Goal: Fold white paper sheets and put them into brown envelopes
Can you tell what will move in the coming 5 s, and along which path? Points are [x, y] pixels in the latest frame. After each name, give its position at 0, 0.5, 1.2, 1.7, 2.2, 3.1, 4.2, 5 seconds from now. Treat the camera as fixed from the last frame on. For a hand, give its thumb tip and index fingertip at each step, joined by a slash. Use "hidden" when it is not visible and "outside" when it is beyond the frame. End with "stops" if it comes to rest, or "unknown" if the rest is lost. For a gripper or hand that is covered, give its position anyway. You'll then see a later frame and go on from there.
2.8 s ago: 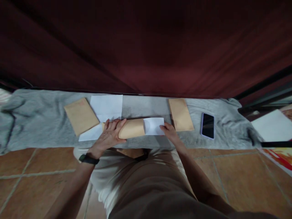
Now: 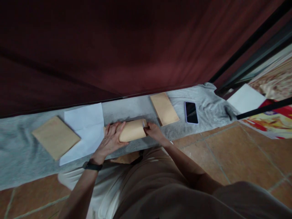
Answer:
brown envelope: [127, 131] [128, 126] [128, 119] [132, 123] stops
left hand: [128, 141]/[125, 123] [123, 135]/[120, 132] [136, 131]/[133, 128] [133, 134]/[129, 130] [136, 113]/[136, 106] [141, 124]/[141, 116] [150, 146]/[148, 135] [150, 148]/[150, 134]

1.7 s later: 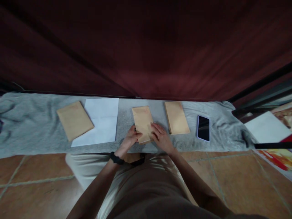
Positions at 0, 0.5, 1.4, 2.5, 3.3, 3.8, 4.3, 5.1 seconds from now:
left hand: [143, 135]/[139, 129] [149, 115]/[150, 108] [151, 127]/[152, 119] [156, 151]/[156, 139] [156, 153]/[158, 139] [156, 153]/[158, 139] [154, 152]/[155, 143] [145, 152]/[148, 143]
right hand: [153, 135]/[150, 127] [150, 137]/[147, 129] [154, 135]/[149, 131] [153, 132]/[148, 129] [139, 122]/[134, 118] [138, 122]/[133, 117] [144, 136]/[138, 132] [152, 147]/[147, 140]

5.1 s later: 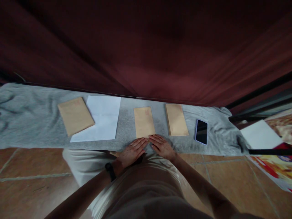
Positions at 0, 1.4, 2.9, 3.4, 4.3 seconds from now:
left hand: [144, 151]/[148, 143] [150, 123]/[151, 115] [144, 142]/[149, 137] [143, 140]/[146, 137] [139, 148]/[144, 140]
right hand: [152, 147]/[147, 140] [154, 147]/[148, 141] [153, 139]/[151, 138] [153, 138]/[151, 138] [153, 146]/[150, 138]

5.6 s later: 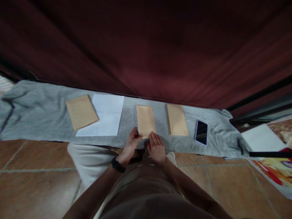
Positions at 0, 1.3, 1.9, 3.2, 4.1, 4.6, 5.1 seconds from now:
right hand: [149, 144]/[148, 134] [152, 144]/[148, 136] [152, 144]/[148, 135] [147, 131]/[143, 127] [144, 124]/[144, 116] [144, 134]/[139, 131] [142, 116]/[139, 111]

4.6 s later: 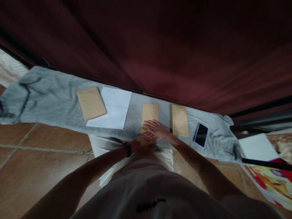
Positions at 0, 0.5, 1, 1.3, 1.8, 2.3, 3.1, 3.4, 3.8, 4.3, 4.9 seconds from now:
brown envelope: [150, 119] [150, 119] [150, 118] [150, 118] [151, 118] [151, 118] [151, 117] [151, 117] [152, 118] [156, 115] [183, 118]
left hand: [154, 149]/[158, 139] [154, 147]/[160, 138] [154, 148]/[158, 139] [152, 148]/[156, 141] [150, 143]/[153, 141] [157, 121]/[158, 114] [153, 132]/[157, 127] [145, 133]/[147, 126] [145, 133]/[147, 125] [152, 128]/[150, 120] [177, 128]/[177, 121]
right hand: [148, 131]/[143, 127] [147, 114]/[145, 109] [150, 129]/[145, 125] [153, 135]/[147, 132] [153, 140]/[149, 134] [154, 141]/[149, 135] [157, 139]/[153, 135] [158, 134]/[157, 130] [158, 130]/[158, 126] [166, 129]/[165, 128] [192, 131]/[190, 130]

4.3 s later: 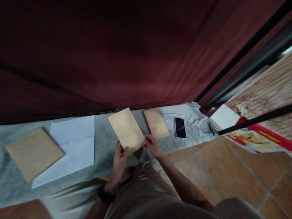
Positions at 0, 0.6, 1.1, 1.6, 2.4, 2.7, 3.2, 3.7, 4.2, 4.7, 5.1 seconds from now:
brown envelope: [127, 130] [157, 121] [157, 123] [156, 123] stops
left hand: [128, 147]/[124, 139] [155, 133]/[153, 126] [153, 137]/[152, 128] [152, 137]/[151, 128] [152, 136]/[151, 127] [143, 141]/[143, 132] [93, 161]/[79, 159] [93, 163]/[82, 160] [93, 168]/[86, 160] [79, 166]/[81, 168] [82, 166]/[73, 175]
right hand: [144, 140]/[142, 139] [170, 129]/[168, 129] [168, 131]/[166, 128] [166, 130]/[164, 127] [166, 131]/[164, 127] [165, 134]/[165, 127] [131, 153]/[127, 147] stops

